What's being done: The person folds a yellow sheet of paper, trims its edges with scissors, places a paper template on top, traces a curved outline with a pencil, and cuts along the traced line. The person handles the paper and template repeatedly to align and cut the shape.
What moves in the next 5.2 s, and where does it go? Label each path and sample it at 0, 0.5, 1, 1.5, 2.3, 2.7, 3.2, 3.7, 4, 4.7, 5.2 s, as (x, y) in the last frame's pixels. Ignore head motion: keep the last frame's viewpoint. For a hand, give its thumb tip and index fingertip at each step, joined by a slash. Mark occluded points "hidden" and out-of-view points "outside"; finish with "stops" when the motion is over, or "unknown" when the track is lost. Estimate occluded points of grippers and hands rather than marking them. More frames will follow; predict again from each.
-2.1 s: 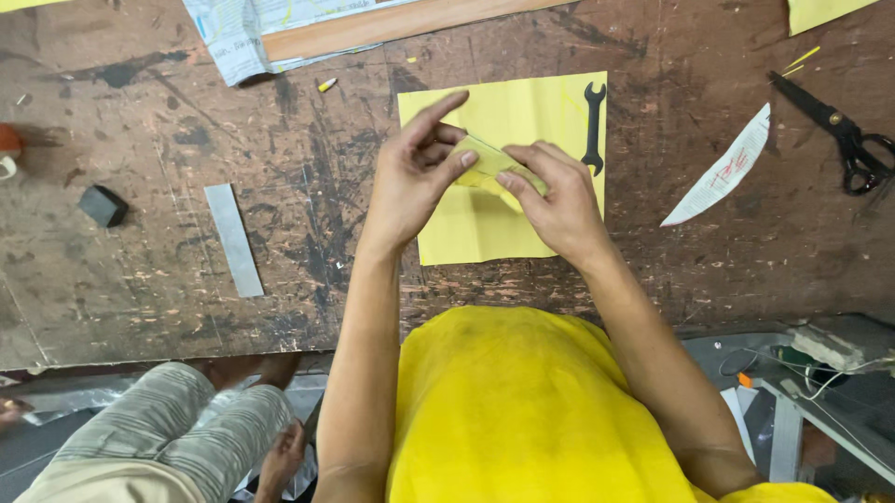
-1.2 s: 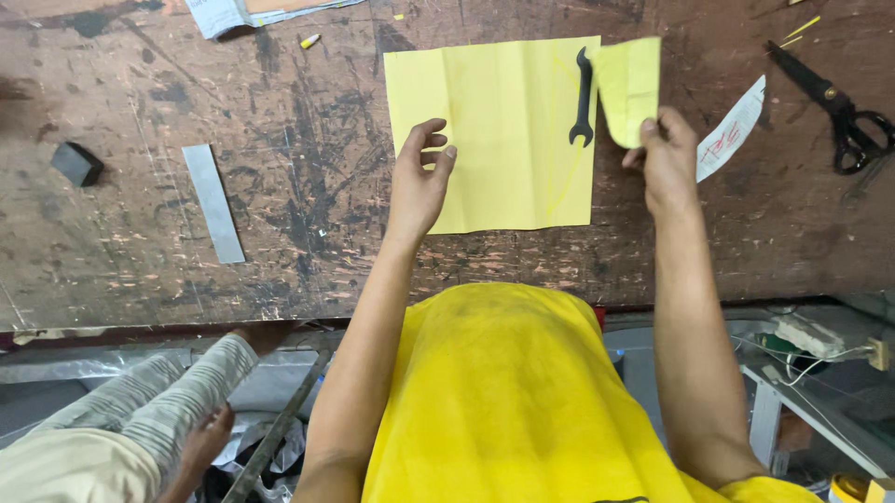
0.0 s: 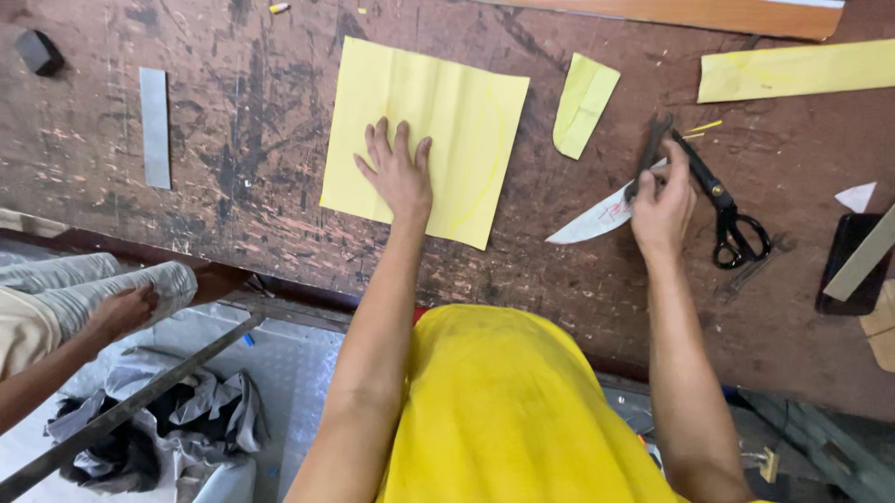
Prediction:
large yellow paper sheet: (424, 141) (409, 131) (404, 133) (429, 102) (395, 170) (421, 151) (449, 155) (426, 162) (437, 159) (423, 175) (423, 175)
black wrench: (647, 156) (654, 148) (654, 148) (654, 148) (654, 148) (654, 148) (654, 148) (654, 148) (654, 148) (666, 134) (650, 169)
left hand: (431, 139)/(400, 120) (447, 135)/(421, 122) (456, 142)/(422, 117) (366, 103)/(362, 105) (223, 124)/(213, 123) (298, 174)/(272, 150) (315, 209)/(296, 196) (263, 215)/(202, 174) (289, 184)/(249, 157) (449, 185)/(432, 144) (460, 180)/(449, 135)
right hand: (642, 172)/(662, 138) (513, 93)/(540, 47) (508, 129)/(514, 112) (518, 150)/(516, 117) (473, 74)/(474, 50) (513, 69)/(508, 50) (475, 181)/(483, 126) (467, 197)/(477, 141) (522, 179)/(538, 138) (671, 171)/(711, 145) (736, 237)/(766, 217)

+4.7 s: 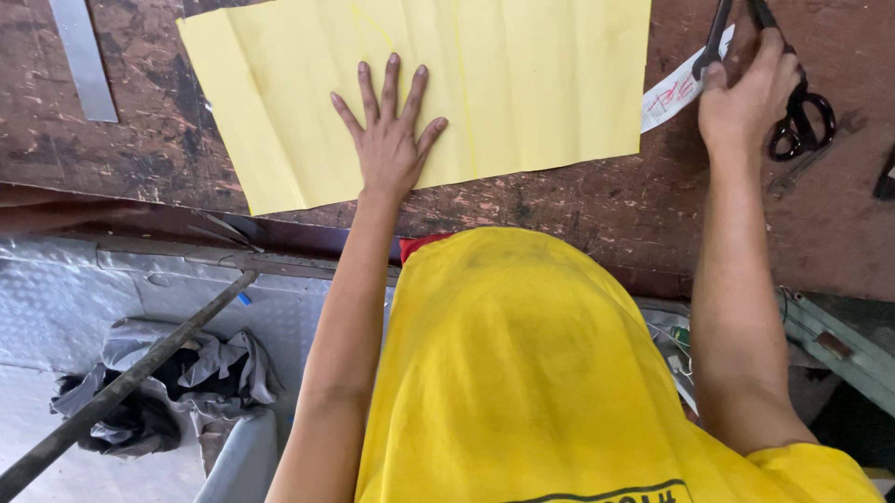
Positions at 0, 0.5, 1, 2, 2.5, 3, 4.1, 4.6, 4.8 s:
black wrench: (717, 28) (698, 76) stops
black scissors: (794, 91) (781, 90) (786, 119) (478, 258) (480, 255) (475, 245) (474, 219) (474, 212) (474, 200)
left hand: (449, 119)/(423, 68) (461, 112)/(444, 55) (445, 105)/(438, 57) (449, 101)/(444, 71) (447, 103)/(445, 67) (448, 105)/(449, 63) (451, 117)/(455, 74) stops
right hand: (714, 78)/(767, 39) (781, 154)/(819, 127) (778, 155)/(799, 139) (490, 310)/(478, 294) (479, 303)/(479, 284) (472, 294)/(470, 276) (470, 268)/(468, 252) (469, 256)/(471, 239) (468, 250)/(468, 233)

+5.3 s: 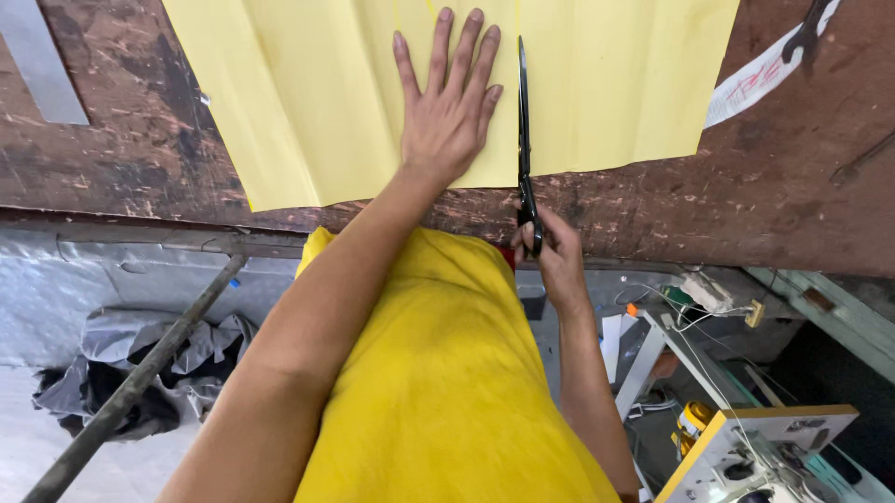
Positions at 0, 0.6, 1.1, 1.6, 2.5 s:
black scissors: (524, 156) (527, 124) (524, 110) (524, 80) (570, 64)
right hand: (524, 216)/(518, 196) (526, 198)/(520, 183) (523, 187)/(517, 169) (525, 167)/(517, 152) (560, 146)/(551, 126)

